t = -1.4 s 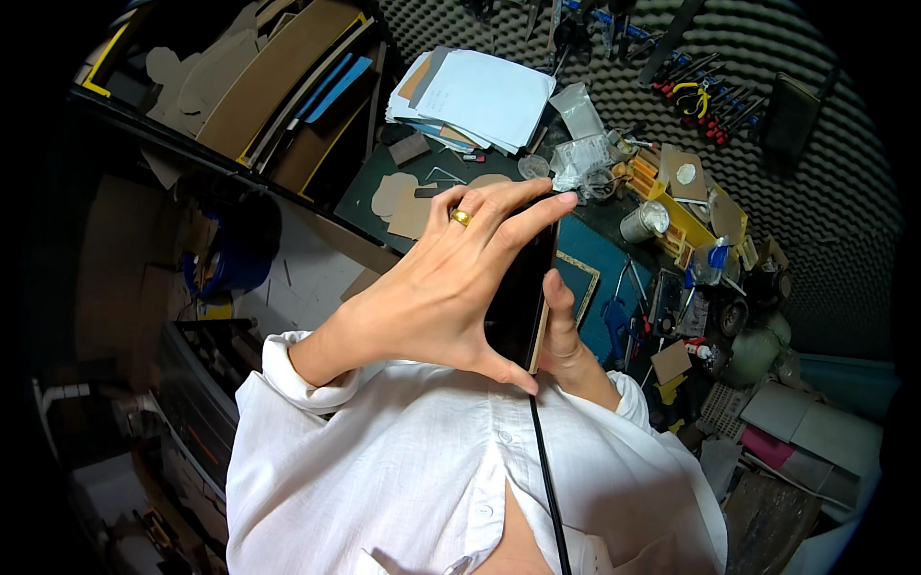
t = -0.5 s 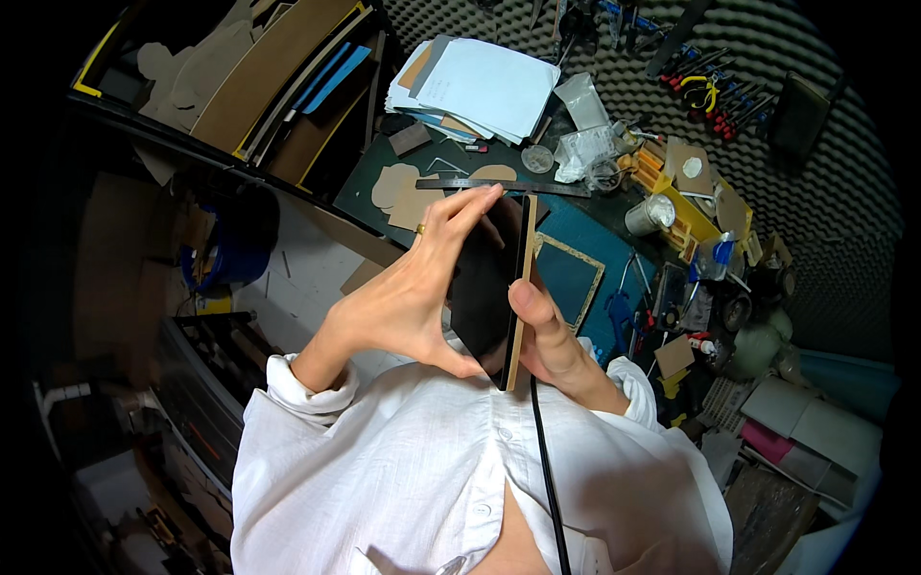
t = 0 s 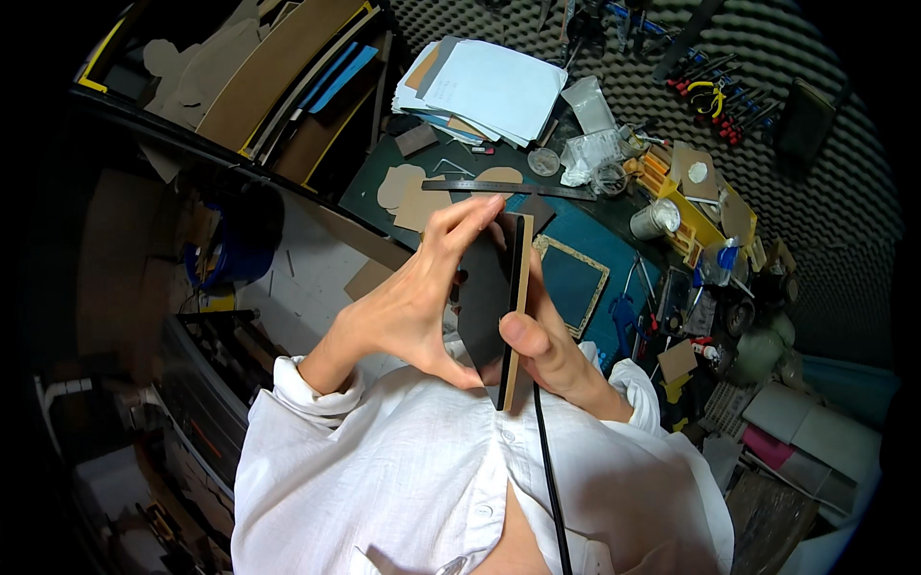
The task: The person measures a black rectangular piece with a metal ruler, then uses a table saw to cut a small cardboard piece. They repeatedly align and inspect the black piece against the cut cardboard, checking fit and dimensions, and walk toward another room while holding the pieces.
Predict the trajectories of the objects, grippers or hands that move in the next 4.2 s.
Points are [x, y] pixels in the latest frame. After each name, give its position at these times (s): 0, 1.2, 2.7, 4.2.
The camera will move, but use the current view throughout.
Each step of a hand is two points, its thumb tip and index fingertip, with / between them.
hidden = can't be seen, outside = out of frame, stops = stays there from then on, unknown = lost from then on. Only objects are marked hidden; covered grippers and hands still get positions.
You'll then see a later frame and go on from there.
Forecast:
glossy black square panel with tan backing board: [498, 305] [492, 309] [475, 298] [545, 257]
left hand: [486, 373]/[497, 201] [482, 385]/[487, 225] [495, 320]/[484, 242] [531, 326]/[542, 179]
right hand: [497, 327]/[492, 250] [495, 316]/[487, 259] [517, 232]/[453, 258] [613, 215]/[526, 182]

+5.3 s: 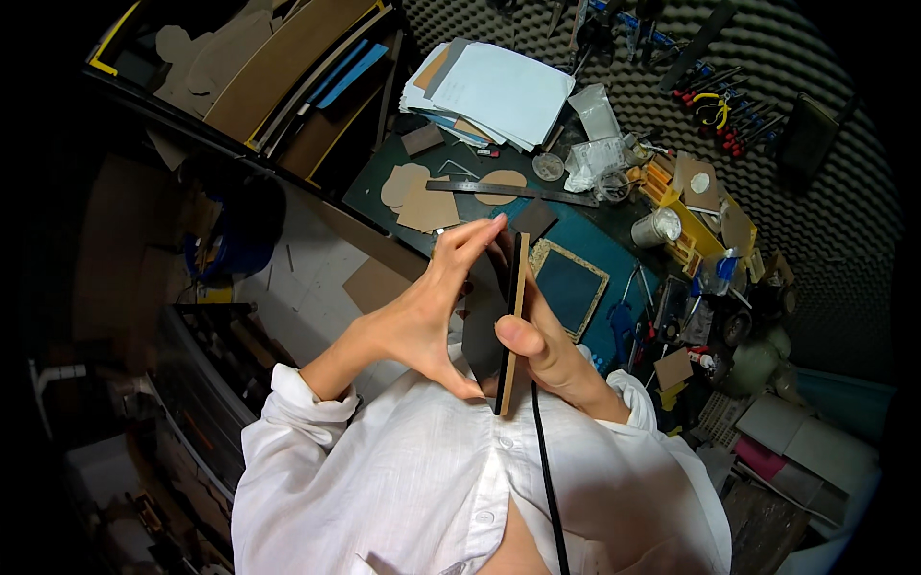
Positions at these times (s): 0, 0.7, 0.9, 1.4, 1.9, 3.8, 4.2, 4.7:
glossy black square panel with tan backing board: [498, 316] [515, 311] [526, 312] [526, 314] [530, 318] [508, 324] [511, 330] [517, 327]
left hand: [483, 384]/[501, 223] [505, 392]/[517, 219] [522, 405]/[526, 222] [452, 259]/[471, 248] [459, 277]/[477, 278] [500, 389]/[484, 227] [502, 388]/[486, 229] [505, 390]/[493, 227]
right hand: [502, 323]/[486, 268] [552, 303]/[477, 261] [579, 299]/[483, 258] [631, 291]/[469, 263] [641, 293]/[484, 257] [496, 334]/[482, 279] [495, 344]/[486, 282] [505, 341]/[490, 280]

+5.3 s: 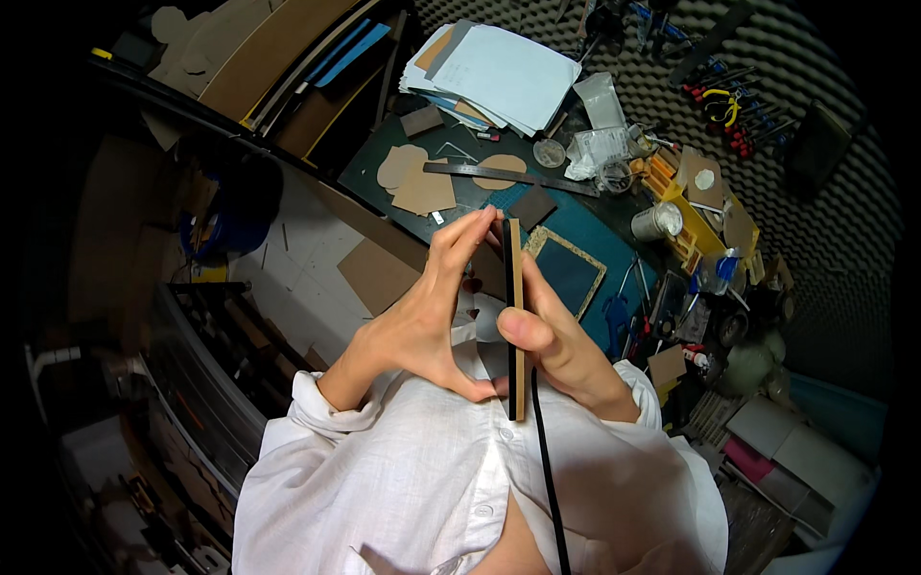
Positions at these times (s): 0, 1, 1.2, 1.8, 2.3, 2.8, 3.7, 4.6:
glossy black square panel with tan backing board: [511, 309] [476, 243] [481, 248] [491, 274] [457, 273] [449, 271] [454, 269] [446, 260]
left hand: [497, 380]/[491, 213] [491, 329]/[447, 172] [495, 321]/[455, 182] [513, 296]/[498, 229] [466, 288]/[453, 236] [456, 286]/[438, 234] [473, 290]/[448, 221] [494, 331]/[380, 199]
right hand: [504, 314]/[486, 276] [493, 332]/[516, 267] [492, 315]/[512, 267] [523, 314]/[536, 263] outside outside [474, 328]/[473, 272] [502, 356]/[497, 293]

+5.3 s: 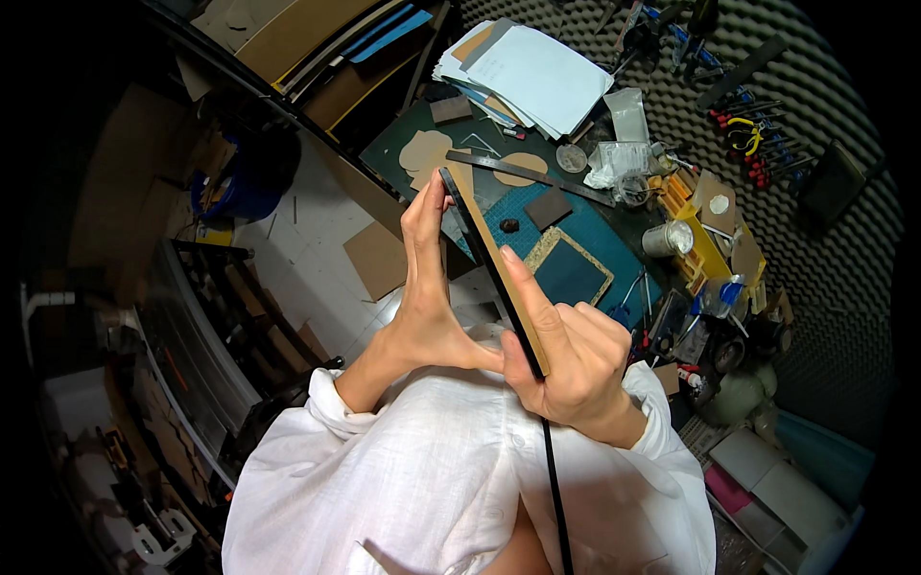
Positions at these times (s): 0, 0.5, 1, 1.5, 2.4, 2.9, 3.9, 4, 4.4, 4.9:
glossy black square panel with tan backing board: [492, 269] [495, 272] [547, 305] [545, 294] [447, 275] [417, 274] [401, 287] [405, 293] [413, 317] [426, 329]
metal ruler: [531, 174] [531, 174] [531, 174] [531, 174] [510, 169] [499, 162] [553, 248] [552, 251] [561, 290] [572, 312]
left hand: [530, 358]/[437, 178] [521, 358]/[458, 179] [534, 374]/[530, 207] [532, 371]/[528, 207] [501, 352]/[408, 231] [467, 347]/[373, 239] [435, 364]/[366, 244] [438, 370]/[371, 250] [445, 398]/[380, 270] [454, 411]/[393, 284]
right hand: [508, 328]/[520, 252] [503, 373]/[524, 243] [549, 325]/[533, 249] [539, 301]/[525, 253] [516, 171]/[516, 155] [519, 167]/[522, 158] [585, 222]/[596, 213] [586, 231]/[600, 218] [590, 279]/[612, 254] [608, 302]/[627, 274]

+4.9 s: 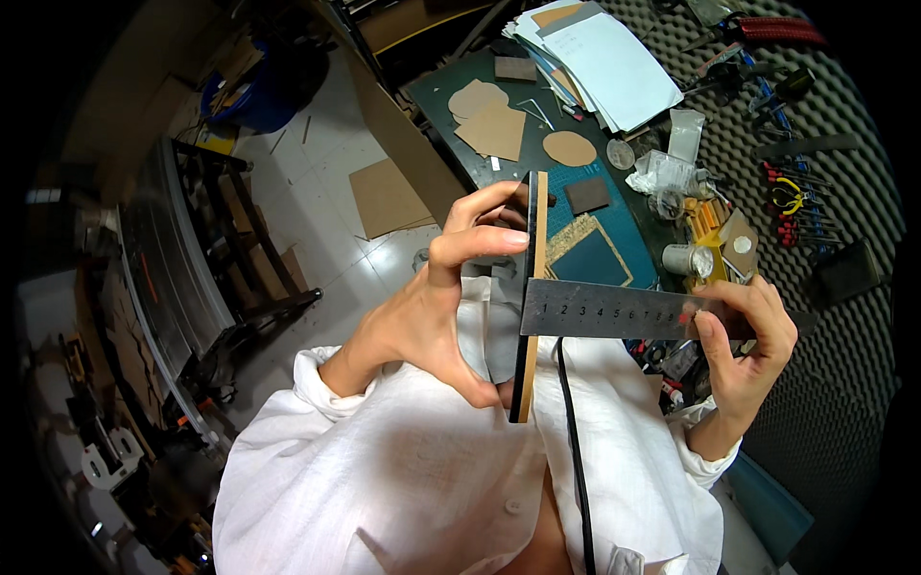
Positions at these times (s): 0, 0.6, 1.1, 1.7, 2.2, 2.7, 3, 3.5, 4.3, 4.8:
glossy black square panel with tan backing board: [520, 296] [522, 285] [524, 272] [524, 269] [526, 276] [525, 281] [526, 281] [528, 279] stops
metal ruler: [643, 312] [645, 306] [648, 295] [648, 295] [647, 300] [647, 304] [646, 303] [648, 302] [646, 300] [658, 297]
left hand: [508, 387]/[521, 239] [501, 411]/[522, 223] [510, 369]/[529, 211] [501, 397]/[520, 205] [500, 405]/[527, 213] [498, 409]/[526, 222] [499, 411]/[528, 219] [501, 409]/[530, 215] [500, 407]/[525, 216] [502, 401]/[521, 210]
right hand: [688, 315]/[709, 294] [690, 307]/[710, 287] [692, 297]/[712, 276] [691, 298]/[712, 273] [689, 302]/[708, 276] [688, 306]/[707, 280] [689, 304]/[707, 280] [692, 303]/[709, 280] [691, 302]/[707, 280] [701, 286]/[708, 270]

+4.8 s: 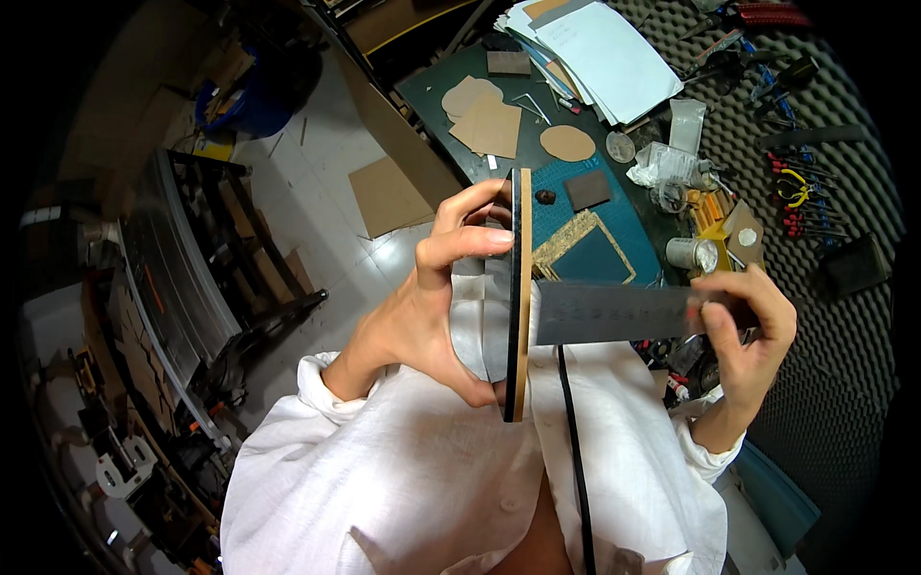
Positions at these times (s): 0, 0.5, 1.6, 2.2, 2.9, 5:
glossy black square panel with tan backing board: [514, 295] [503, 280] [411, 259] [380, 233] [367, 233] [590, 299]
metal ruler: [655, 312] [643, 160] [622, 205] stops
left hand: [496, 417]/[503, 237] [497, 389]/[481, 220] [449, 358]/[376, 210] [420, 323]/[341, 187] [406, 319]/[325, 194] [541, 376]/[636, 278]
right hand: [701, 299]/[708, 281] [644, 182]/[644, 190] [543, 157]/[558, 148] [497, 145]/[526, 152] [498, 130]/[507, 134] [655, 282]/[655, 218]

